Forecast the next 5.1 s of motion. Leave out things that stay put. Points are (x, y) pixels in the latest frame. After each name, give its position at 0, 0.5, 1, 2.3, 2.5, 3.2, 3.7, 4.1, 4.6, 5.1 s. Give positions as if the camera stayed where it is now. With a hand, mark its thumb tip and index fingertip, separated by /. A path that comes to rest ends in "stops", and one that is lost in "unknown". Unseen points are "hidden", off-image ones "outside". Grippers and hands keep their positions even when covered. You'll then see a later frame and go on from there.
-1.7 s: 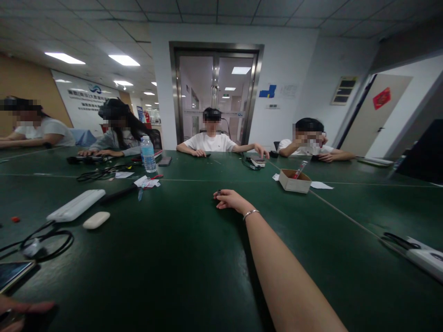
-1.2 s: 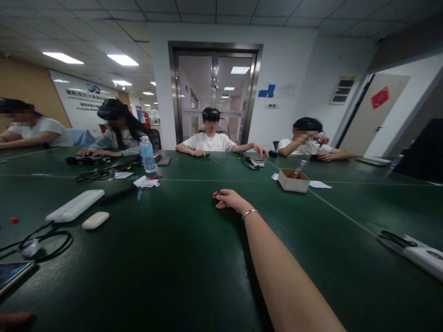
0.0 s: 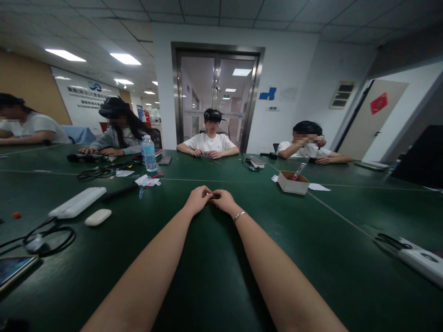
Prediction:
right hand: (211, 201)/(210, 197) (216, 195)/(214, 192) (219, 193)/(217, 189) (219, 196)/(217, 189) (218, 195)/(216, 189) stops

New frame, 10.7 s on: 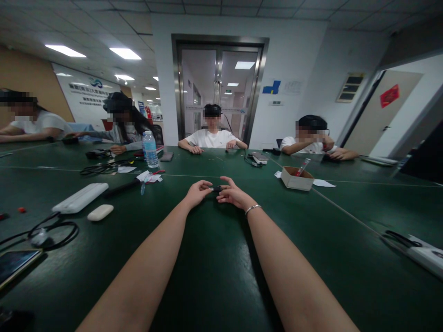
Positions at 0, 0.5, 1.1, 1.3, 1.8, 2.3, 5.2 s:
right hand: (218, 191)/(220, 180) (220, 193)/(217, 188) (219, 192)/(218, 187) (220, 192)/(219, 186) (220, 192)/(218, 186) (216, 195)/(215, 189) unknown

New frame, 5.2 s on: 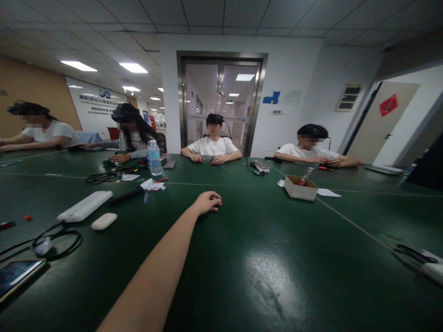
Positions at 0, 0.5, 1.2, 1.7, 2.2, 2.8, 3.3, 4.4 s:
left hand: (222, 201)/(222, 200) (218, 201)/(215, 195) (218, 201)/(216, 198) (217, 197)/(215, 194) (217, 203)/(215, 200) (218, 199)/(215, 200) (217, 199)/(215, 201) (214, 193)/(212, 198)

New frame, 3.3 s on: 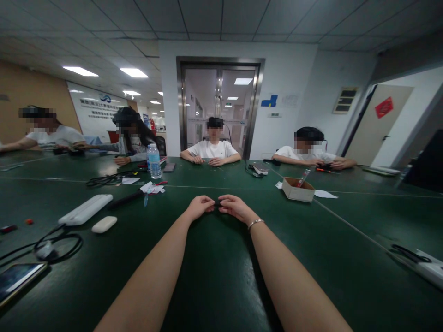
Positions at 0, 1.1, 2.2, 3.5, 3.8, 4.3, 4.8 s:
right hand: (221, 203)/(220, 199) (217, 204)/(216, 196) (220, 198)/(220, 199) (218, 204)/(221, 201) (219, 200)/(221, 203) (220, 196)/(222, 209) (219, 197)/(221, 206)

